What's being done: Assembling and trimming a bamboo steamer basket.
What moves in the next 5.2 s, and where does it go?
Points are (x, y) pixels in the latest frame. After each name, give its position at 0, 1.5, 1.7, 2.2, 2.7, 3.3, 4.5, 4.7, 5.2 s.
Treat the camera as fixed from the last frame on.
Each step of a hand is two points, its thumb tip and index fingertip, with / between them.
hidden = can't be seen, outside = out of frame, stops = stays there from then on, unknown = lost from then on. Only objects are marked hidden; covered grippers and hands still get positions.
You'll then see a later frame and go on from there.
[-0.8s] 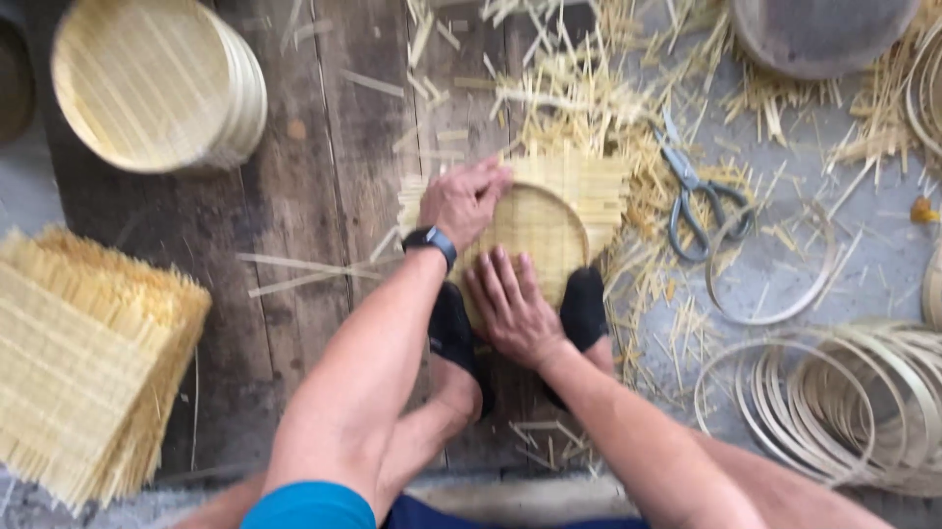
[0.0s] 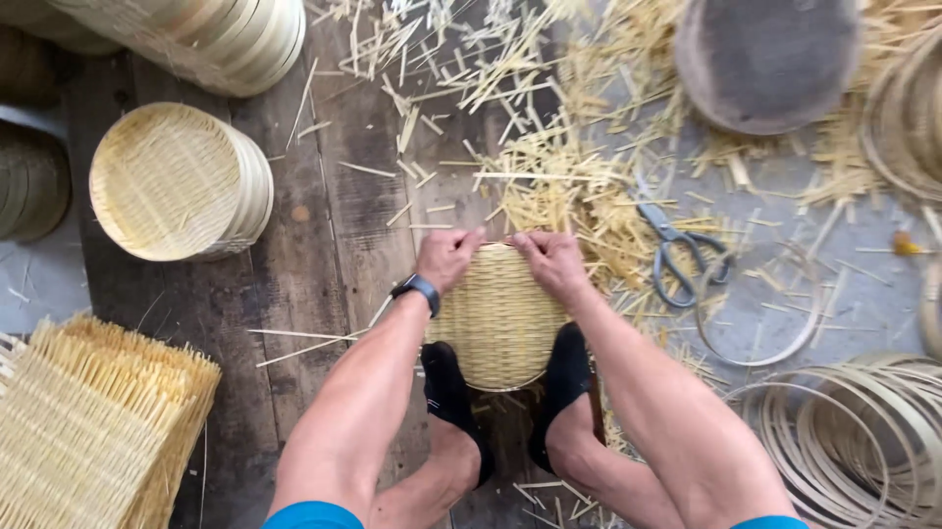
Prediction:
round woven bamboo basket: (497, 312) (522, 286) (516, 278) (520, 288) (528, 304) (518, 297) stops
wooden disc mold with block handle: hidden (524, 280) (518, 275) (525, 285) (534, 306) (524, 296) (519, 290) stops
large grey metal scissors: (673, 247) (675, 287) (662, 324) (621, 271) (604, 263) (594, 258) (592, 248) (608, 261) (602, 257)
left hand: (484, 234)/(480, 244) (528, 296)/(540, 247) (536, 305)/(535, 250) (534, 313)/(541, 263) (519, 326)/(553, 286) (545, 316)/(505, 257) (508, 318)/(533, 261) (502, 318)/(539, 272) (552, 329)/(546, 299)
right hand: (523, 239)/(513, 242) (670, 324)/(671, 302) (647, 334)/(670, 324) (637, 282)/(660, 280) (615, 273)/(649, 256) (626, 273)/(638, 262) (624, 264)/(640, 253) (626, 270)/(649, 256) (607, 274)/(641, 256)

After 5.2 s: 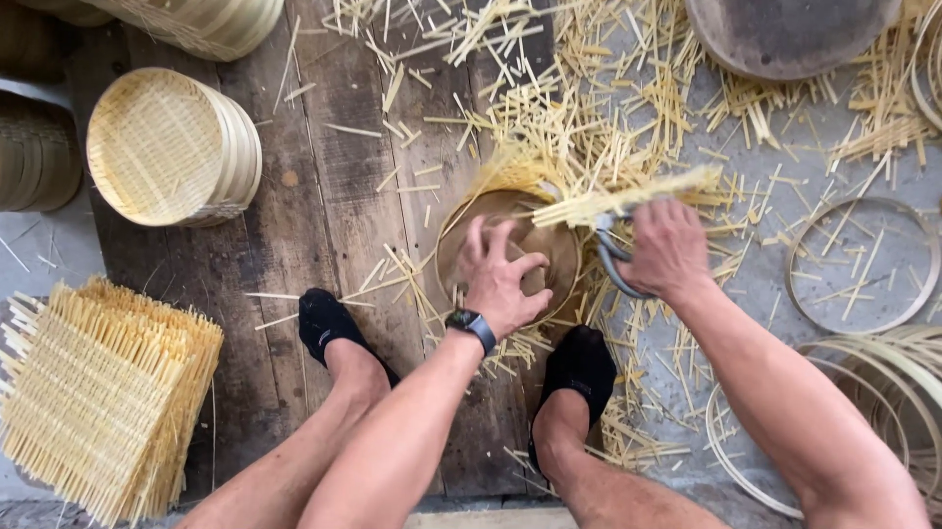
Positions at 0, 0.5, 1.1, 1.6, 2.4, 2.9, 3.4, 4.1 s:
round woven bamboo basket: (509, 262) (509, 269) (503, 271) (508, 266) (527, 279) (522, 284) (516, 245) (546, 229)
wooden disc mold with block handle: (511, 262) (511, 269) (504, 271) (509, 266) (527, 279) (520, 282) (515, 241) (556, 235)
large grey metal scissors: (606, 228) (595, 228) (612, 244) (651, 243) (677, 235) stops
left hand: (546, 300)/(540, 270) (532, 306)/(529, 297) (511, 293)/(519, 224) (508, 259)/(513, 212) (516, 210)/(507, 210) (467, 264)/(456, 261) (486, 291)/(488, 288) (515, 245)/(494, 233)
right hand: (610, 245)/(648, 226) (622, 240)/(641, 227) (627, 257)/(657, 239) (650, 248)/(680, 260) (580, 258)/(590, 255) (584, 285)/(587, 282) (570, 291)/(567, 295) (590, 225)/(601, 245)

